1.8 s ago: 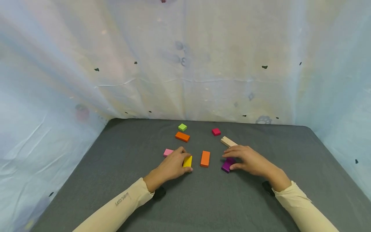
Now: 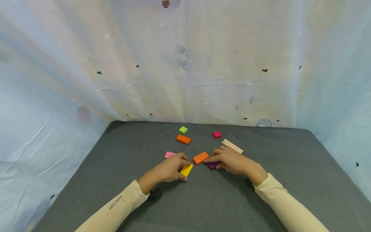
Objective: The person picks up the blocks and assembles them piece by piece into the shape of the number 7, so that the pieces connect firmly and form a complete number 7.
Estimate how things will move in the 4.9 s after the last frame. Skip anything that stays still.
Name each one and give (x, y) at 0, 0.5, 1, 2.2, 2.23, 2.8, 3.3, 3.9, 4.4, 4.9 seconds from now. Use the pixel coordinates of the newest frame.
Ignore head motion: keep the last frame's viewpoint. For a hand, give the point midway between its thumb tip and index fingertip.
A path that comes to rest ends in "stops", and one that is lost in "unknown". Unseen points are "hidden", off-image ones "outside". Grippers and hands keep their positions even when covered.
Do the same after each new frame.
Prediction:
yellow rectangular block: (186, 170) (187, 171) (188, 173) (191, 177) (191, 178) (192, 180) (194, 181) (197, 182) (202, 186) (202, 187)
purple rectangular block: (215, 164) (218, 163) (222, 165) (226, 165) stops
left hand: (188, 173) (189, 175) (188, 173) (191, 177) (191, 177) (192, 181) (194, 181) (197, 185) (202, 189) (202, 188)
right hand: (208, 166) (211, 165) (216, 167) (221, 167) stops

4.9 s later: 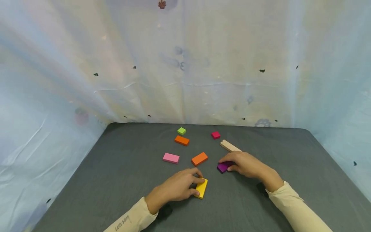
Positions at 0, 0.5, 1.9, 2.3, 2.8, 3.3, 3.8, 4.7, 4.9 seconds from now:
purple rectangular block: (225, 166) (225, 167) (218, 169) (216, 170) (212, 172) (209, 174) (207, 176) stops
right hand: (221, 167) (221, 168) (214, 171) (211, 172) (208, 173) (206, 176) (203, 178) stops

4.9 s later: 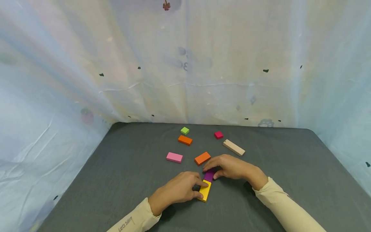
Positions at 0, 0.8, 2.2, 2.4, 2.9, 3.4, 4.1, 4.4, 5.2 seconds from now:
right hand: (206, 176) (206, 177) (206, 182) (205, 182) (204, 182) (203, 182) (203, 183) (204, 181) (200, 160)

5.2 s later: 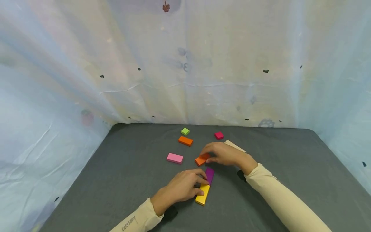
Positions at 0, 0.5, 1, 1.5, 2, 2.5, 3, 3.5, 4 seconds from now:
orange rectangular block: (203, 159) (203, 159) (208, 160) (213, 158) (215, 156) (215, 158) (214, 160) (213, 162) (213, 163)
right hand: (201, 161) (200, 161) (204, 161) (210, 159) (212, 158) (212, 159) (211, 162) (210, 164) (209, 165)

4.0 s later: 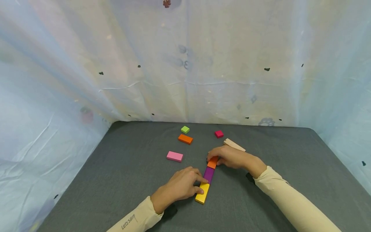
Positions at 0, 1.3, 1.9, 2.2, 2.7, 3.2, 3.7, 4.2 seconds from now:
right hand: (209, 164) (209, 164) (213, 159) (220, 153) (228, 148) (229, 146) (229, 146) (231, 143)

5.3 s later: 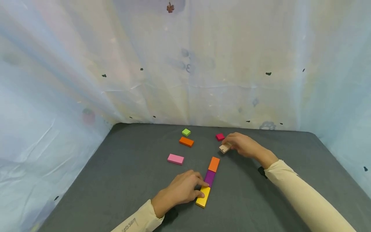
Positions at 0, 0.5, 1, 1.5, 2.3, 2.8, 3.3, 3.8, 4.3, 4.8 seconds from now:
long natural wood block: (228, 146) (222, 148) (219, 150) stops
right hand: (226, 146) (221, 149) (217, 152) (217, 153) (213, 154) (213, 155) (214, 155) (214, 155) (214, 155) (218, 148)

